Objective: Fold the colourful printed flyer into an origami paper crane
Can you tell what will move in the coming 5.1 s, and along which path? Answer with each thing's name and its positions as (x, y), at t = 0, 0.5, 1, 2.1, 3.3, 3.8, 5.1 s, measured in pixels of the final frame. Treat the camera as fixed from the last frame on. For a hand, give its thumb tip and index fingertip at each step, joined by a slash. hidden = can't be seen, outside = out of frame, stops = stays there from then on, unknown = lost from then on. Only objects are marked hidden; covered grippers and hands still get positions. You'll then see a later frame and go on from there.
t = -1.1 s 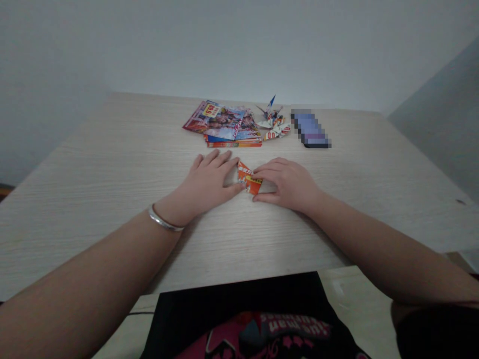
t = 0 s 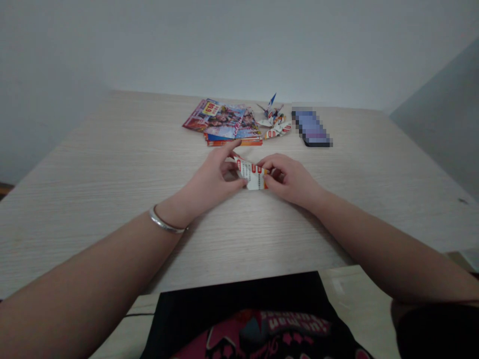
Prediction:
left hand: (248, 182)/(243, 142) (253, 188)/(241, 138) (254, 189)/(257, 154) (246, 176)/(245, 172) (244, 187)/(244, 188) (243, 192)/(249, 186) (242, 198)/(250, 179)
right hand: (263, 180)/(260, 179) (265, 177)/(266, 180) (261, 180)/(258, 176) (254, 182)/(255, 167) (255, 185)/(253, 183) (258, 188)/(248, 187) (263, 184)/(251, 181)

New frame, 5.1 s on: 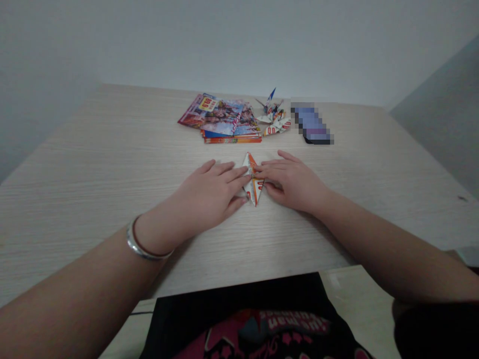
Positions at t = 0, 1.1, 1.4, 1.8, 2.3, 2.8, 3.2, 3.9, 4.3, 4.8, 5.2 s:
colourful folded flyer paper: (252, 179) (257, 182) (256, 183) (255, 183) (258, 180) (273, 171) (281, 157) (267, 173) (260, 173) (252, 183) (249, 183)
left hand: (244, 199)/(252, 178) (243, 202)/(249, 183) (243, 202)/(248, 185) (244, 200)/(247, 187) (250, 200)/(251, 185) (250, 201)/(260, 184) (252, 191)/(256, 183) (248, 187)/(250, 172) (251, 198)/(258, 178) (248, 185)/(244, 176) (246, 183)/(243, 170)
right hand: (266, 183)/(253, 180) (274, 182)/(267, 183) (272, 185)/(263, 186) (273, 188)/(261, 189) (260, 183)/(260, 169) (275, 168)/(274, 152) (291, 158)/(281, 122) (266, 184)/(255, 150) (272, 172)/(260, 161) (259, 181)/(255, 169) (257, 182)/(255, 166)

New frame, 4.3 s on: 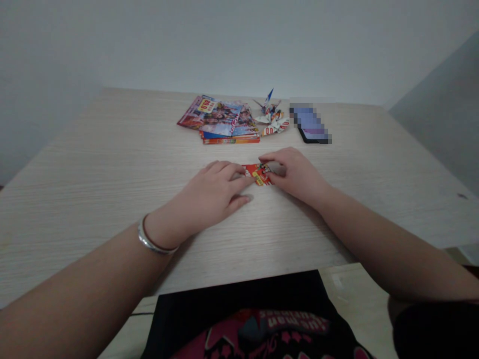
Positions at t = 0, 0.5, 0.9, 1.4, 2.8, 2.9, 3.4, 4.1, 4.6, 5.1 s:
colourful folded flyer paper: (257, 175) (249, 184) (247, 184) (248, 183) (256, 179) (256, 179) (256, 181) (257, 178) (255, 176) (251, 171)
left hand: (249, 198)/(255, 179) (246, 186)/(242, 177) (244, 184)/(241, 171) (242, 183)/(241, 173) (246, 202)/(253, 185) (246, 203)/(252, 185) (252, 212)/(251, 181) (251, 218)/(252, 183) (252, 216)/(256, 179) (254, 212)/(255, 178)
right hand: (268, 173)/(257, 162) (257, 181)/(252, 171) (255, 183)/(253, 168) (255, 184)/(255, 177) (259, 185)/(259, 182) (260, 187)/(259, 182) (262, 185)/(253, 178) (260, 193)/(259, 177) (264, 182)/(254, 170) (267, 179)/(254, 177)

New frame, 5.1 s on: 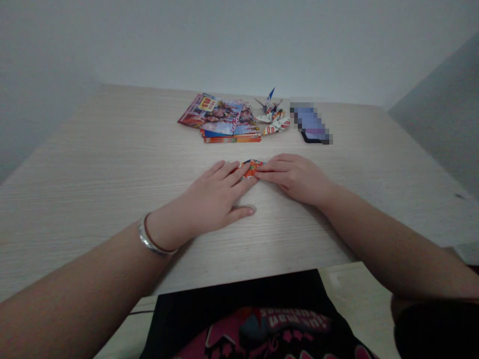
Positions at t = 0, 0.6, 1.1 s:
right hand: (268, 178)/(255, 176) (286, 174)/(274, 175) (280, 168)/(270, 167)

